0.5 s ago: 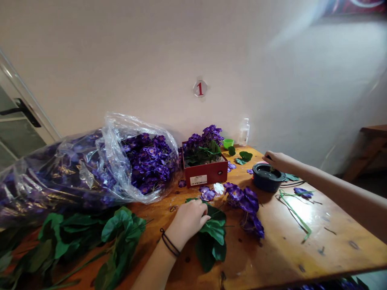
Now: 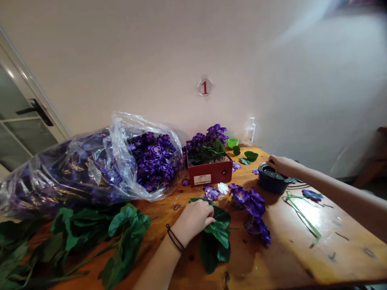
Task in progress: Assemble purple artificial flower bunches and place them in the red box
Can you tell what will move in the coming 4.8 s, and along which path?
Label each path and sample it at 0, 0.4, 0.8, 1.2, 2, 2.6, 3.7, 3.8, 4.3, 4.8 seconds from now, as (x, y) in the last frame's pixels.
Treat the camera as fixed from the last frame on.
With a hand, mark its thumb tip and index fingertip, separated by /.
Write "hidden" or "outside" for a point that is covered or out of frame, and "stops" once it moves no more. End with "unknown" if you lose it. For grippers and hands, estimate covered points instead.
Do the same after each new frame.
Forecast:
purple flower cluster: hidden hidden hidden hidden (255, 165) (236, 182) stops
leafy stem with purple flowers: (221, 219) (222, 219) (222, 219) (221, 219) (215, 207) stops
left hand: (214, 222)/(210, 220) (214, 222)/(210, 220) (214, 222)/(210, 220) (214, 220)/(211, 220) (208, 197)/(206, 200) stops

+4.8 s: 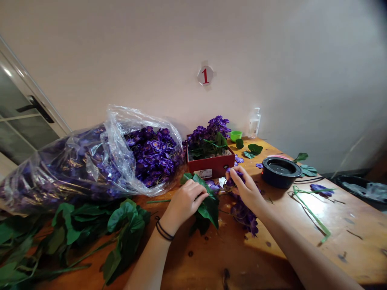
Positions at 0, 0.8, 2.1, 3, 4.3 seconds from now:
purple flower cluster: (235, 177) (232, 181) (230, 181) (227, 179) (225, 183)
left hand: (208, 194)/(205, 197) (206, 192)/(206, 196) (207, 195)/(206, 200) (152, 175)/(153, 174) (202, 200)/(201, 200)
right hand: (231, 171)/(230, 177) (221, 187)/(228, 180) (218, 185)/(227, 182) (240, 170)/(236, 167) (265, 154)/(260, 163)

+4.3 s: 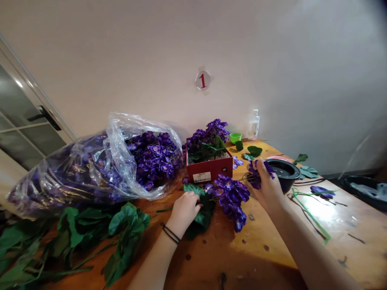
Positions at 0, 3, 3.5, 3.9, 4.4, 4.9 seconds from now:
leafy stem with purple flowers: (210, 205) (218, 186) (218, 187) (217, 191) (235, 214) (236, 214)
purple flower cluster: (259, 173) hidden (207, 214) (203, 220) (299, 187) hidden
left hand: (199, 204)/(199, 203) (202, 189)/(199, 193) (199, 191)/(199, 177) (201, 190)/(204, 187) (225, 216)/(212, 210) (225, 217)/(211, 211)

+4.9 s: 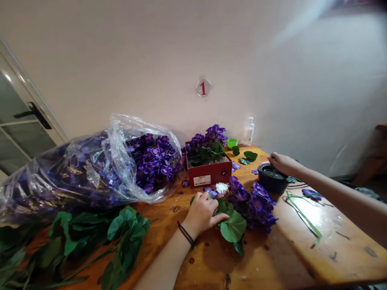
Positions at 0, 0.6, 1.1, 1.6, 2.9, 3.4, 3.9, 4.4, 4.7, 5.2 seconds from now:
leafy stem with purple flowers: (237, 215) (236, 217) (236, 215) (231, 209) (230, 210) stops
purple flower cluster: hidden hidden (292, 150) (270, 154) hidden (237, 191) (237, 190) (236, 191) (236, 190) (234, 184)
left hand: (228, 218)/(214, 213) (228, 218)/(214, 212) (227, 214)/(215, 212) (221, 205)/(215, 209) (224, 210)/(211, 210) (224, 210)/(211, 210) (223, 210)/(211, 210) (223, 210)/(210, 210) (223, 211)/(210, 210) (221, 208)/(210, 209)
right hand: (267, 158)/(269, 161) (266, 158)/(268, 162) (292, 143)/(286, 146) (270, 144)/(269, 148) unknown

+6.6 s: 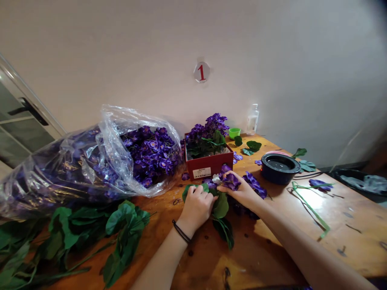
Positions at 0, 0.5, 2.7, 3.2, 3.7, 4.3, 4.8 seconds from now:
leafy stem with purple flowers: (223, 204) (221, 194) hidden hidden (195, 141) stops
purple flower cluster: (230, 181) (223, 172) hidden hidden hidden hidden hidden
green leafy stem: (126, 234) (126, 234) (126, 234) (126, 234) (115, 230) (172, 217) (204, 227)
left hand: (215, 197)/(210, 202) (211, 190)/(206, 199) (187, 178)/(189, 175) (189, 179)/(192, 176) (153, 212)/(155, 202) (200, 212)/(206, 217) (175, 171)/(168, 160)
right hand: (218, 187)/(222, 179) (239, 172)/(238, 162) unknown

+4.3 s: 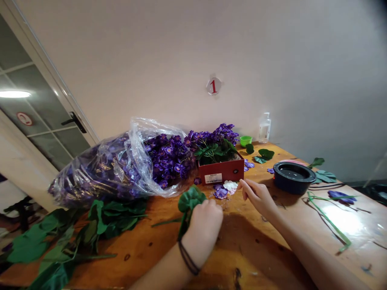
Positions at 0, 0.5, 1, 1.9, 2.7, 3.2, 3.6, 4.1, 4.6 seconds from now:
green leafy stem: (189, 211) (217, 218) (217, 218) (217, 218) (217, 218) (204, 207) (202, 204) (201, 203) (200, 200)
purple flower cluster: hidden (185, 165) (203, 168) (230, 177) (247, 183) (261, 175) hidden hidden hidden
left hand: (212, 212)/(218, 217) (189, 175)/(183, 164) (192, 157)/(198, 157) (220, 180)/(217, 196) (234, 189)/(231, 207) (224, 211)/(224, 212) (226, 207)/(225, 206) stops
right hand: (241, 182)/(239, 192) (239, 183)/(238, 194) (228, 176)/(224, 166) (230, 197)/(220, 184) (237, 176)/(240, 176) (252, 168)/(249, 176) (280, 151)/(285, 157) (280, 157)/(284, 163) (286, 153)/(289, 157)

